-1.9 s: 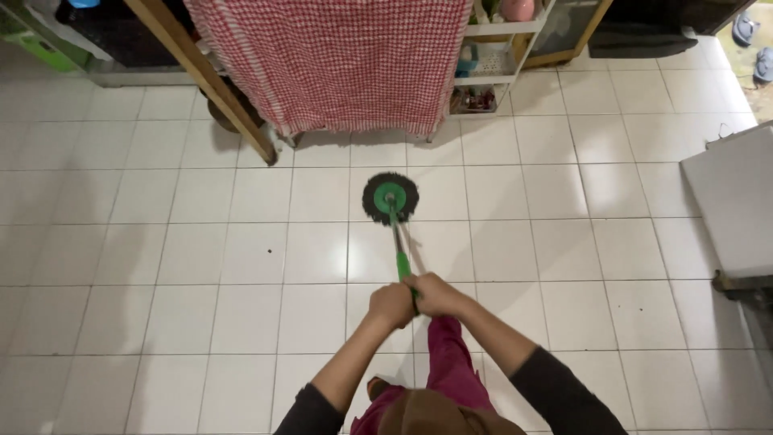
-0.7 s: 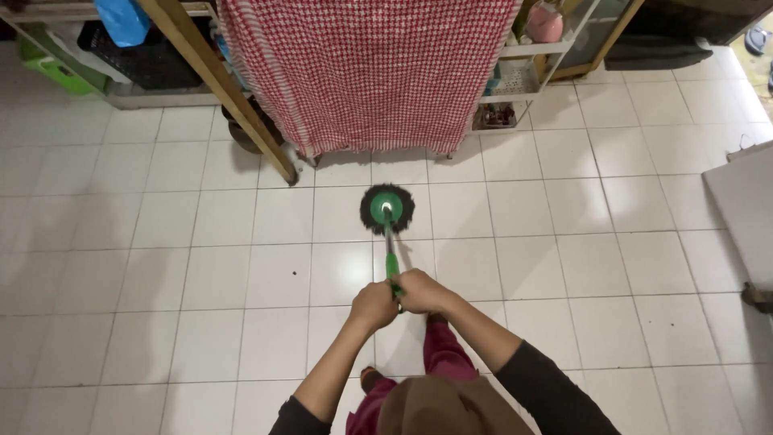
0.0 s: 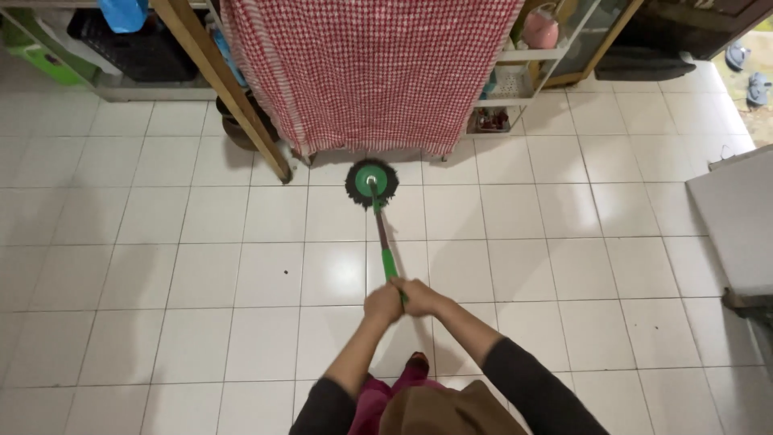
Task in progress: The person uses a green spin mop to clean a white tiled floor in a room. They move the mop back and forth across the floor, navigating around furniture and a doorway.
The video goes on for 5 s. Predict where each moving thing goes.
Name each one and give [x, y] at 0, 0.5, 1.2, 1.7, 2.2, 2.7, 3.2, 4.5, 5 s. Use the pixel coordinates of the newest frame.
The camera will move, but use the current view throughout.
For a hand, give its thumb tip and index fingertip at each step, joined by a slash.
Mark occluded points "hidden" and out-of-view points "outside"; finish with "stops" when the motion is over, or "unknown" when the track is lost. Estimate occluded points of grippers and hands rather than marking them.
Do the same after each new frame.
green spin mop: [378, 210] [368, 208] [331, 171] [321, 157] [314, 145] [308, 149] [304, 165] [295, 152] [307, 261]
left hand: [398, 303]/[395, 300] [403, 290]/[396, 285] [345, 221]/[342, 212] [327, 192]/[336, 197] [327, 166]/[335, 171] [312, 174]/[320, 177] [313, 204]/[321, 205] [304, 205]/[305, 196] [312, 293]/[323, 290]
right hand: [403, 305]/[389, 283] [400, 291]/[387, 271] [346, 201]/[347, 218] [331, 203]/[335, 212] [334, 189]/[333, 208] [325, 197]/[327, 214] [320, 221]/[320, 241] [297, 181]/[296, 194] [319, 279]/[312, 290]

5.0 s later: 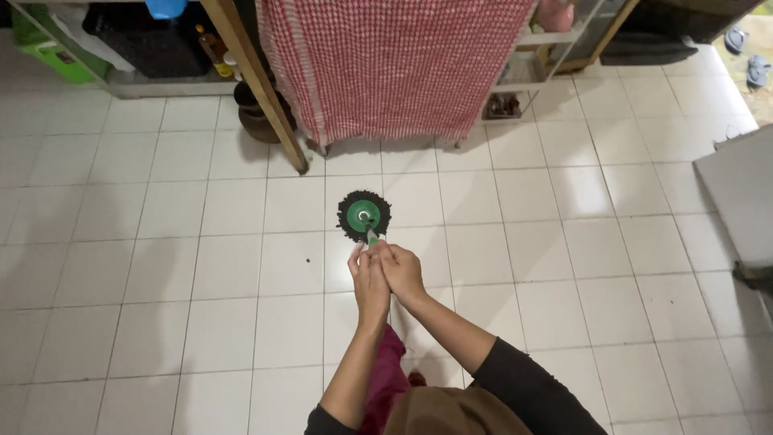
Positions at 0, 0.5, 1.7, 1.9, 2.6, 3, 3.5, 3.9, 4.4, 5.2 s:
green spin mop: [368, 227] [368, 232] [345, 183] [351, 233] [348, 259] [317, 283] [321, 256] [323, 271] [322, 251] [279, 283]
left hand: [378, 255]/[384, 255] [377, 278]/[386, 272] [355, 234]/[364, 236] [354, 280]/[365, 279] [359, 304]/[364, 309] [317, 322]/[322, 311] [338, 305]/[348, 302] [354, 290]/[358, 295] [341, 286]/[343, 285] [322, 364]/[307, 326]
right hand: [380, 244]/[372, 257] [388, 278]/[382, 291] [357, 242]/[365, 254] [363, 277]/[369, 292] [369, 311]/[374, 324] [330, 315]/[333, 325] [328, 311]/[334, 317] [310, 356]/[322, 325] [317, 338]/[325, 328] [290, 353]/[299, 346]

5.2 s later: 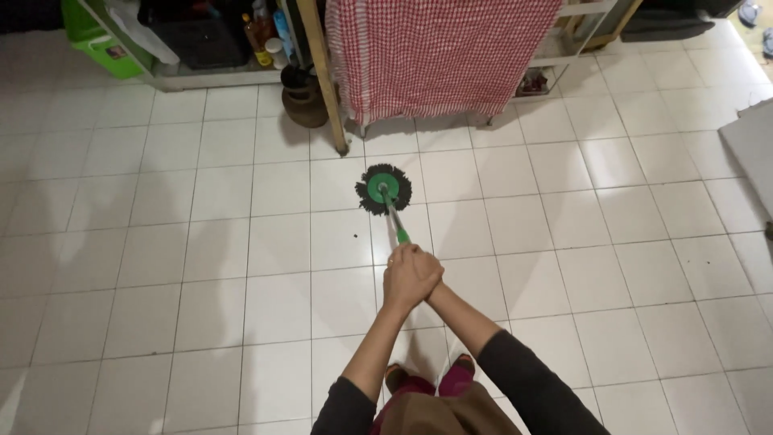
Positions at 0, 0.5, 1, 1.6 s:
left hand: [441, 274]/[417, 247] [409, 270]/[414, 248] [422, 287]/[425, 249] [427, 259]/[411, 249]
right hand: [404, 271]/[409, 267] [411, 270]/[414, 260] [423, 286]/[418, 275] [426, 299]/[424, 298]

